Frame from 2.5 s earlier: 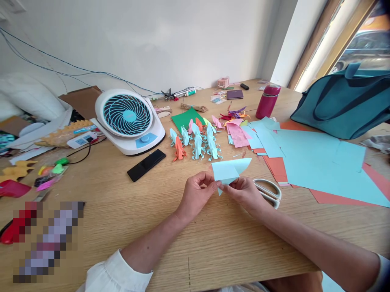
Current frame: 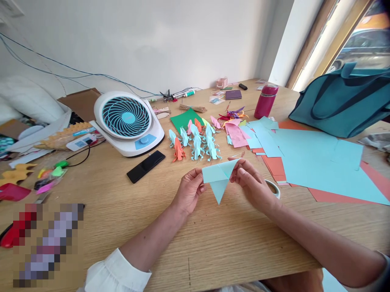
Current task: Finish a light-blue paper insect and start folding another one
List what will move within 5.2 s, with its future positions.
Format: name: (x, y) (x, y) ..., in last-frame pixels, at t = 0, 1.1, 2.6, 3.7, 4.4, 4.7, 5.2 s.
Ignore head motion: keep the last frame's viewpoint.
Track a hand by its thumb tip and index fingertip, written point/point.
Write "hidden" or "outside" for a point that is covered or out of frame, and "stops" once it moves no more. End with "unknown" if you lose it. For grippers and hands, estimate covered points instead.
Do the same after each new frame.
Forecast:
light-blue folded paper piece: (219, 178) (229, 180) (228, 179) (218, 172) (213, 166) stops
left hand: (207, 172)/(204, 176) (217, 178)/(212, 184) (220, 182)/(217, 182) (216, 177)/(213, 178) (210, 172)/(206, 174) (211, 172)/(207, 174) (218, 181)/(212, 182)
right hand: (238, 170)/(230, 165) (218, 186)/(219, 191) (220, 188)/(230, 192) (222, 183)/(229, 190) (224, 178)/(226, 185) stops

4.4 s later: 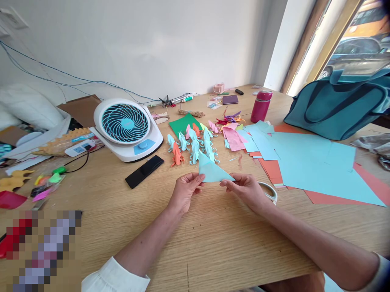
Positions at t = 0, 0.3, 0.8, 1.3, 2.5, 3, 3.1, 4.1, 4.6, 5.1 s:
light-blue folded paper piece: (211, 170) (211, 170) (211, 172) (210, 173) (214, 177) (218, 174) stops
left hand: (208, 177)/(204, 178) (209, 176)/(205, 178) (215, 185)/(210, 186) (215, 183)/(211, 187) (220, 186)/(216, 191) (219, 187)/(214, 189) (219, 186)/(213, 190) (219, 187)/(211, 193) (218, 186)/(211, 190) (217, 185)/(208, 190)
right hand: (221, 182)/(224, 189) (222, 179)/(222, 186) (222, 180)/(223, 187) (221, 181)/(222, 187) (216, 188)/(224, 193) (220, 184)/(229, 192) (219, 184)/(230, 192) stops

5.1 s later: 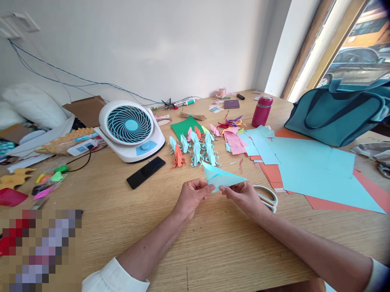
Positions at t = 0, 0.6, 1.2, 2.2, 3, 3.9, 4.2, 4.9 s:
light-blue folded paper piece: (219, 178) (219, 179) (217, 178) (221, 182) (220, 182) (229, 185) stops
left hand: (218, 187)/(209, 192) (217, 186)/(208, 191) (216, 184)/(206, 191) (221, 189)/(218, 188) (219, 184)/(216, 185) (224, 193)/(225, 191) (223, 193)/(225, 191) (223, 194)/(225, 196)
right hand: (219, 189)/(223, 193) (219, 190)/(222, 193) (221, 187)/(226, 193) (221, 189)/(232, 196) (223, 187)/(226, 184) (223, 192)/(225, 197) (224, 191)/(226, 196) (231, 190)/(234, 193)

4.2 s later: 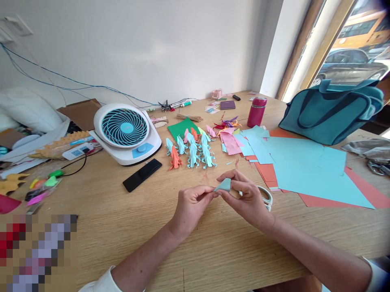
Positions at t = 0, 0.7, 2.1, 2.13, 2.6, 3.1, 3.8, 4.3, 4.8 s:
light-blue folded paper piece: (224, 186) (224, 188) (214, 190) (213, 190) (213, 192) (211, 192) (214, 189) (214, 190) (216, 194)
left hand: (218, 193)/(220, 192) (218, 194)/(220, 197) (214, 189)/(210, 190) (214, 188)/(210, 189) (215, 195)/(211, 195) (215, 193)/(205, 197) (213, 191)/(208, 197) (214, 190)/(205, 196) (217, 192)/(210, 198)
right hand: (218, 191)/(221, 197) (225, 190)/(228, 194) (215, 195)/(226, 201) (215, 195)/(225, 201) (213, 194)/(220, 200) (212, 195)/(222, 199) (213, 192)/(220, 197) (214, 193)/(224, 196) (213, 193)/(225, 197)

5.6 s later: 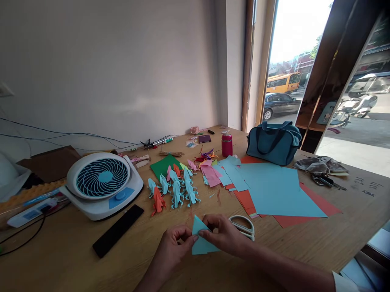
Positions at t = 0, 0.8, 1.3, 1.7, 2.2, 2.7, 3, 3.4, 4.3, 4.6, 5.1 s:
light-blue folded paper piece: (202, 238) (202, 235) (200, 231) (200, 232) (202, 238) (209, 259) (210, 264) (209, 262) (207, 251) (202, 238) (205, 237)
left hand: (199, 237)/(191, 247) (198, 233)/(195, 244) (199, 230)/(195, 239) (199, 231)/(197, 236) (201, 235)/(200, 232) (196, 259)/(197, 251) (196, 261)/(195, 257) (197, 256)/(194, 250) (193, 236)/(197, 222) (204, 245)/(200, 245) (201, 235)/(199, 242)
right hand: (200, 235)/(205, 237) (199, 234)/(207, 235) (202, 231)/(207, 236) (202, 235)/(210, 240) (203, 240)/(212, 245) (209, 260)/(218, 260) (209, 265)/(220, 264) (209, 265)/(221, 261) (205, 251)/(219, 252) (203, 242)/(214, 245) (199, 236)/(203, 233)

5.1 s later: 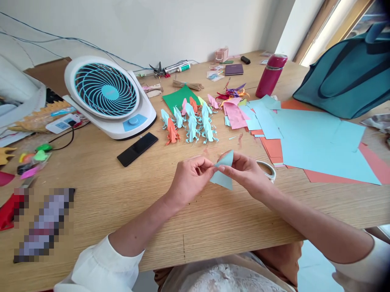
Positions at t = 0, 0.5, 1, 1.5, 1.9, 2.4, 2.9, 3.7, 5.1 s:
light-blue folded paper piece: (223, 171) (229, 173) (230, 181) (231, 185) (215, 181) (209, 187) (210, 191) (204, 187) (204, 190)
left hand: (218, 169)/(214, 174) (222, 172)/(218, 180) (225, 178)/(217, 186) (226, 177)/(217, 182) (214, 171)/(209, 174) (205, 181)/(208, 180) (214, 205)/(210, 183) (214, 208)/(209, 185) (195, 187)/(202, 178)
right hand: (218, 169)/(221, 167) (222, 170)/(229, 172) (236, 153)/(240, 157) (227, 164)/(230, 167) (246, 141)/(247, 147) (226, 166)/(217, 166) (216, 189)/(206, 174) (219, 186)/(208, 176) (214, 205)/(215, 210)

